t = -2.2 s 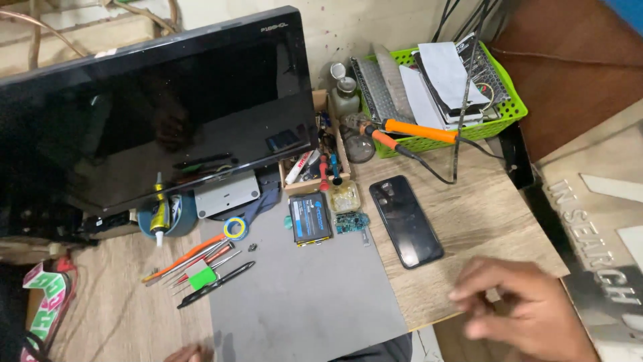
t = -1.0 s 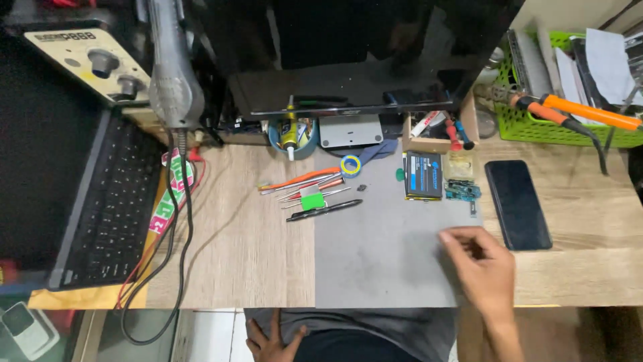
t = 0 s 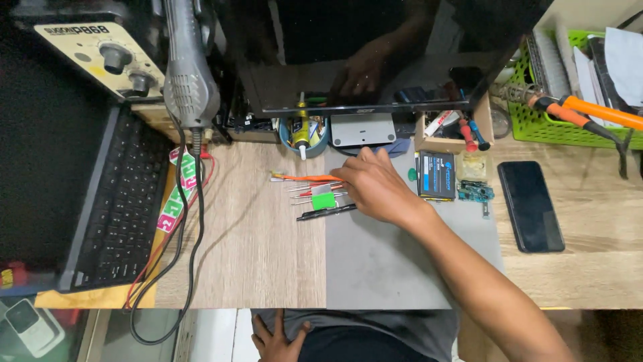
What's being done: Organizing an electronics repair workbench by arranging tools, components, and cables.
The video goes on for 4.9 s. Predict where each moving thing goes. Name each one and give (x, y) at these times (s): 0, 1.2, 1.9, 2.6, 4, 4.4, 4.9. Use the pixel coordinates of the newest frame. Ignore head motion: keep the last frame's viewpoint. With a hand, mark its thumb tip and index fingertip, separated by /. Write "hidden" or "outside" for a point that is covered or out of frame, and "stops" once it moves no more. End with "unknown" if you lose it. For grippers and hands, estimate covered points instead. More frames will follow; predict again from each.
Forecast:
orange craft knife: (311, 178) (319, 185) (335, 183) (354, 178) stops
green and grey pry card: (323, 198) (323, 198) (285, 214) (285, 212) (320, 208) (321, 184) (316, 191)
black pen: (328, 212) (323, 211) (328, 226) (328, 226) (342, 217) (345, 198) (345, 199)
metal tweezers: (315, 187) (307, 186) (312, 190) (309, 190) (330, 177) stops
thin red screwdriver: (330, 192) (315, 196) (321, 200) (321, 200) (329, 184) (341, 185) (342, 183)
thin white tool: (336, 195) (306, 202) (313, 204) (313, 204) (326, 189) (341, 191) (341, 189)
left hand: (309, 315)/(277, 307) (315, 250)/(316, 236) (280, 220)/(266, 208) (289, 222)/(285, 212) (326, 224)/(323, 209) (325, 203)/(326, 184) (325, 206)/(324, 192)
right hand: (348, 181)/(331, 174) (334, 217)/(336, 194) (350, 191)/(343, 181) (330, 211)/(321, 194) (350, 195)/(345, 185) (366, 207)/(359, 202) (359, 208)/(362, 207)

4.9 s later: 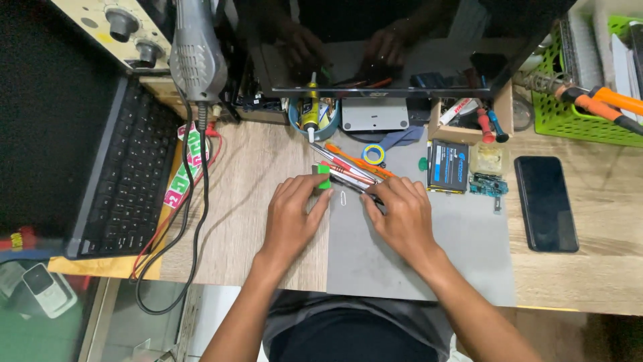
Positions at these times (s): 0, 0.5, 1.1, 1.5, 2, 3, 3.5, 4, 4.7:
green and grey pry card: (323, 177) (323, 179) (355, 158) stops
small black phone component: hidden hidden (418, 230) (421, 231) (425, 200) (434, 143) (427, 149) (424, 143) (422, 149)
left hand: (331, 192)/(331, 178) (320, 191)/(312, 181) (352, 168)/(359, 144) (320, 219)/(320, 210) (289, 232)/(284, 223) (290, 232)/(288, 227) stops
right hand: (365, 196)/(369, 196) (388, 210)/(390, 202) (403, 221)/(401, 216) (408, 224)/(405, 220) (399, 188)/(392, 170) (430, 150)/(422, 137) (424, 153)/(416, 141) (421, 147)/(414, 138) (417, 153)/(412, 143)

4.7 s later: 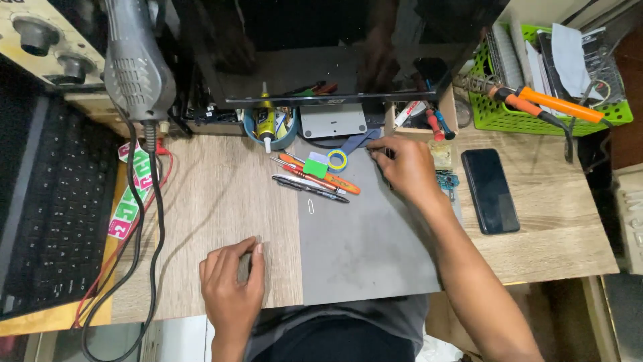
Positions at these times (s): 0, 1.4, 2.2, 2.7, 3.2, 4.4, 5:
small black phone component: (380, 151) (364, 175) (374, 165) (365, 174) (360, 162) (363, 169) (369, 173)
right hand: (375, 154)/(369, 145) (358, 176)/(350, 173) (369, 169)/(365, 164) (356, 178)/(354, 170) (356, 164)/(347, 154) (368, 176)/(353, 167) (374, 177)/(366, 176)

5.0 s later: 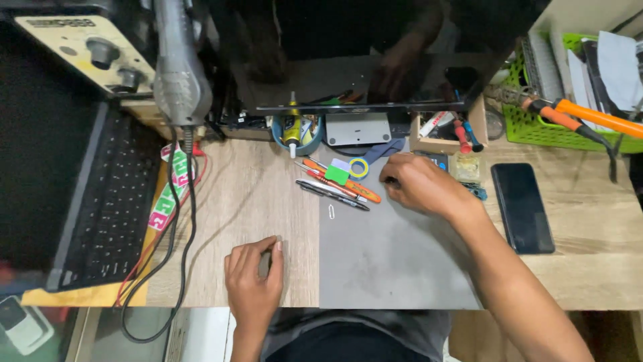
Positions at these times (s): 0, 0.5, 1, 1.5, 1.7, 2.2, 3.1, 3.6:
pink and green sticker strip: (172, 188) (172, 188) (172, 188) (172, 188) (172, 188) (178, 161) (144, 301) outside
left hand: (278, 247)/(277, 243) (276, 247)/(276, 244) (274, 252)/(271, 245) (281, 337)/(292, 311) (149, 220)/(161, 221) (177, 173)/(182, 179) (136, 312)/(122, 281) (281, 361)/(264, 334)
right hand: (395, 185)/(387, 184) (386, 184)/(384, 182) (377, 213)/(371, 200) (384, 324)/(386, 262) (384, 302)/(377, 286) (386, 292)/(379, 287) (385, 296)/(380, 292) (377, 292)/(373, 288)

